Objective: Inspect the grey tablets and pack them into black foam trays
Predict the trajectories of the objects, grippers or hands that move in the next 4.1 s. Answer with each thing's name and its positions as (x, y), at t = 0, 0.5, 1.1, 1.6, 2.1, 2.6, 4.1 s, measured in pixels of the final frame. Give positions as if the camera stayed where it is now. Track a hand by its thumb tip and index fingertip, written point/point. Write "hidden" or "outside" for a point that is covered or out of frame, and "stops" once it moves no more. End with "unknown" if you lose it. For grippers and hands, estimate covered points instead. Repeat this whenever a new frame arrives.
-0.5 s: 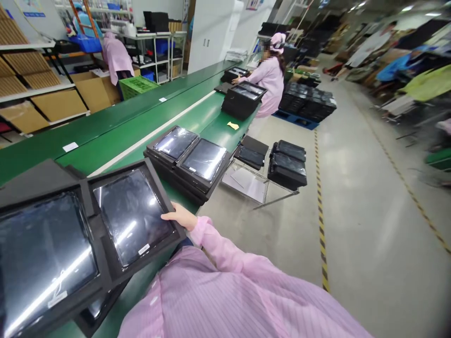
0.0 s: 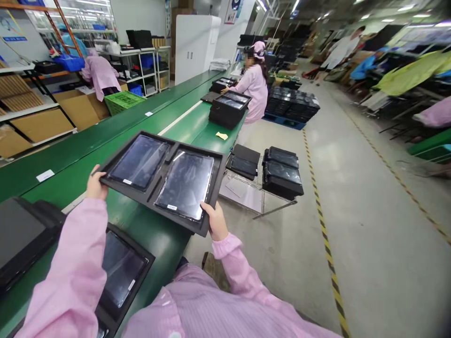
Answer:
black foam tray with tablets: (163, 174) (173, 175) (172, 179) stops
clear plastic film: hidden hidden outside (77, 330) outside outside (44, 313)
clear plastic film: hidden hidden (116, 261) (116, 261) (116, 261) (116, 261) (83, 302)
right hand: (201, 201)/(202, 198) (203, 204)/(209, 214) (93, 280)/(96, 281) (67, 294)/(71, 285) outside outside (97, 297)/(99, 278)

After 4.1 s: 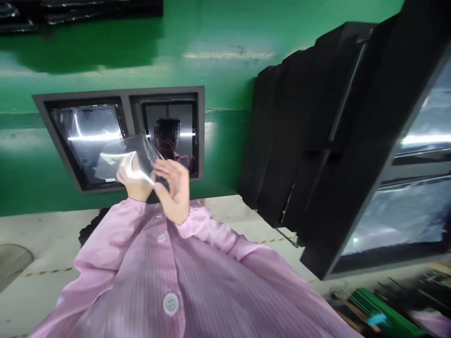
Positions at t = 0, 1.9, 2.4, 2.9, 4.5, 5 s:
grey tablet in protective film: (92, 143) hidden (60, 168) (37, 176) (80, 182) (103, 174)
grey tablet in protective film: (170, 136) (109, 146) (78, 167) (56, 174) (91, 178) (106, 173)
clear plastic film: (134, 161) (107, 147) hidden hidden hidden hidden
right hand: (155, 184)/(164, 163) (111, 150)/(125, 147) (74, 192)/(73, 174) (55, 219)/(41, 193) (72, 212)/(91, 205) (81, 221)/(84, 204)

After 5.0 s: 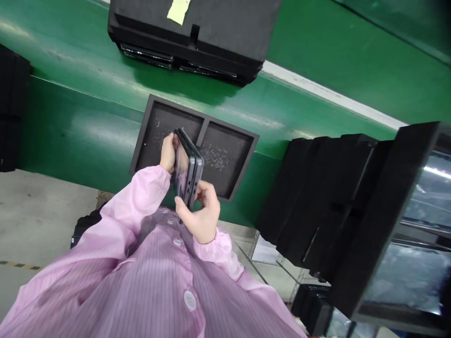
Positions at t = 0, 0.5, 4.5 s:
grey tablet in protective film: (195, 169) (184, 140) (211, 159)
grey tablet in protective film: (185, 169) (177, 141) (199, 159)
left hand: (173, 131)/(181, 135) (173, 88)/(180, 98) (196, 122)/(208, 126)
right hand: (178, 198)/(189, 185) (170, 183)/(180, 167) (191, 183)/(201, 160)

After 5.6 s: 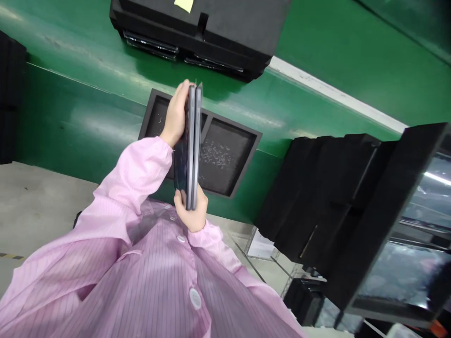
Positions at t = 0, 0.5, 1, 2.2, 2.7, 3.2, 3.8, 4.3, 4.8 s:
grey tablet in protective film: (197, 147) (187, 142) (194, 146) (208, 161) (208, 165) (212, 163) (226, 172) (217, 168) (191, 138)
grey tablet in protective film: (188, 147) (180, 141) (187, 146) (200, 160) (199, 167) (199, 172) (202, 176) (198, 171) (184, 136)
left hand: (182, 85)/(196, 97) (179, 85)/(184, 102) unknown

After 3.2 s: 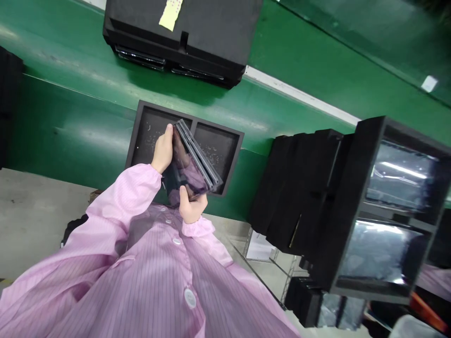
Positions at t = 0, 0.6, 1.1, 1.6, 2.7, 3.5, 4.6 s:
grey tablet in protective film: (199, 158) (210, 161) (202, 159) (179, 133) (183, 150) (207, 161) (217, 161)
grey tablet in protective film: (188, 167) (190, 167) (186, 163) (172, 132) hidden (154, 153) (160, 153)
left hand: (171, 123)/(178, 139) (178, 116)/(167, 142) (166, 121)/(174, 122) unknown
right hand: (181, 185)/(183, 187) (177, 189)/(176, 191) (177, 183)/(179, 183) (158, 152)/(172, 132) (158, 215)/(154, 221) (217, 172)/(215, 173) (192, 164)/(194, 158)

